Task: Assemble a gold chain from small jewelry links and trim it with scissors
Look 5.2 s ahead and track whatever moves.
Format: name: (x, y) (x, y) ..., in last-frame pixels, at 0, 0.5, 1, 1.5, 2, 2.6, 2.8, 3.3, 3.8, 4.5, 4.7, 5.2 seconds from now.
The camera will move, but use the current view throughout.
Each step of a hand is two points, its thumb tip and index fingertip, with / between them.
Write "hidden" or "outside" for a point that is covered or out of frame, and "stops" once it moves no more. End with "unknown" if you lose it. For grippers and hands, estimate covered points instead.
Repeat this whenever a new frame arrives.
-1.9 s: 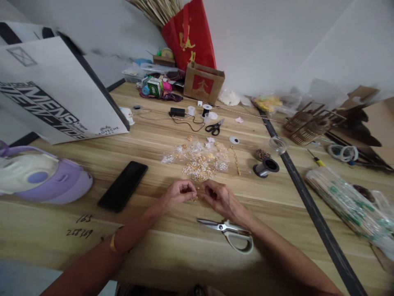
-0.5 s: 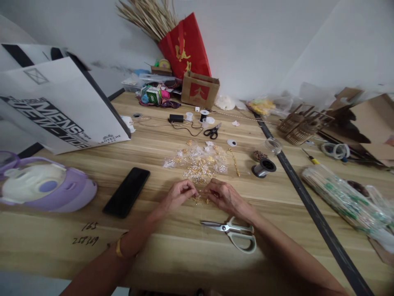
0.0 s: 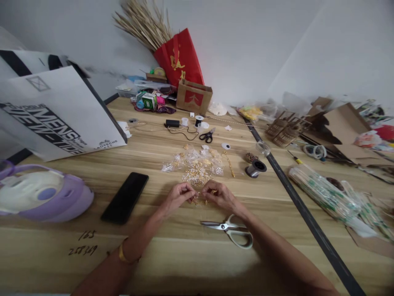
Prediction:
left hand: (198, 193)/(195, 195) (201, 196)/(197, 198) (202, 201)/(199, 203) (202, 201)/(200, 202) (201, 201)/(198, 203) (202, 193)/(197, 196) (199, 191)/(194, 194) (202, 192)/(196, 195) (203, 195)/(198, 198) (202, 198)/(198, 200) stops
right hand: (203, 194)/(203, 196) (205, 196)/(203, 199) (204, 198)/(203, 201) (203, 196)/(202, 199) (204, 197)/(201, 200) (212, 191)/(211, 190) (208, 201)/(206, 201) (217, 200)/(217, 203) (206, 195)/(202, 191) (203, 195)/(202, 199) stops

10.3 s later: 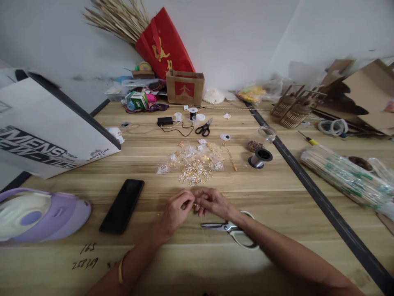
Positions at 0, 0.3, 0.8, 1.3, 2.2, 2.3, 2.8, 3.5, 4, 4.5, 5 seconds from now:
left hand: (192, 200)/(195, 205) (194, 200)/(195, 205) (195, 197)/(193, 201) (196, 199)/(193, 204) (195, 195)/(190, 201) (194, 195)/(189, 201) (190, 189)/(188, 195) (190, 189)/(188, 197) (191, 190)/(189, 197) (196, 196)/(191, 204) (197, 206)/(194, 206)
right hand: (195, 200)/(193, 199) (195, 199)/(196, 202) (196, 197)/(198, 201) (196, 200)/(197, 204) (197, 198)/(199, 201) (197, 199)/(199, 202) (196, 199)/(199, 201) (196, 198)/(200, 200) (196, 199)/(200, 201) (198, 203)/(199, 205) (199, 205)/(197, 208)

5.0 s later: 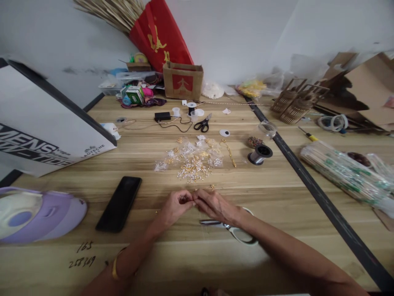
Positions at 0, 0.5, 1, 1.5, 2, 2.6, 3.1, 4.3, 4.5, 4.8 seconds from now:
right hand: (198, 203)/(196, 205) (197, 199)/(196, 204) (199, 198)/(197, 202) (200, 196)/(194, 191) (196, 199)/(195, 202) stops

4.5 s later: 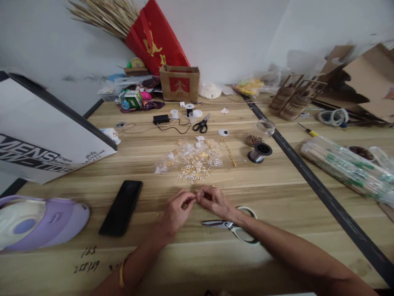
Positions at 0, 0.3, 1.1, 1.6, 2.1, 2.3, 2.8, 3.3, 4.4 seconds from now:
right hand: (197, 199)/(199, 203) (197, 199)/(199, 203) (198, 199)/(196, 203) (198, 198)/(199, 203) (196, 199)/(200, 203) (196, 199)/(200, 204) (195, 199)/(199, 203) (198, 195)/(201, 197) (198, 200)/(194, 196)

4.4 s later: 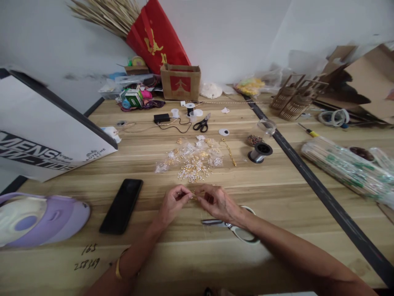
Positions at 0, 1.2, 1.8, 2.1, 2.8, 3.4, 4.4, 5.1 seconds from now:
left hand: (193, 195)/(190, 198) (192, 192)/(189, 195) (189, 189)/(186, 192) (188, 189)/(187, 192) (189, 189)/(188, 193) (191, 190)/(194, 196) (197, 200)/(195, 203) (196, 201)/(198, 196)
right hand: (198, 199)/(194, 195) (198, 193)/(199, 197) (199, 195)/(200, 198) (199, 194)/(199, 198) (199, 192)/(200, 196) (199, 193)/(199, 196) (199, 196)/(198, 201) (202, 191)/(201, 194)

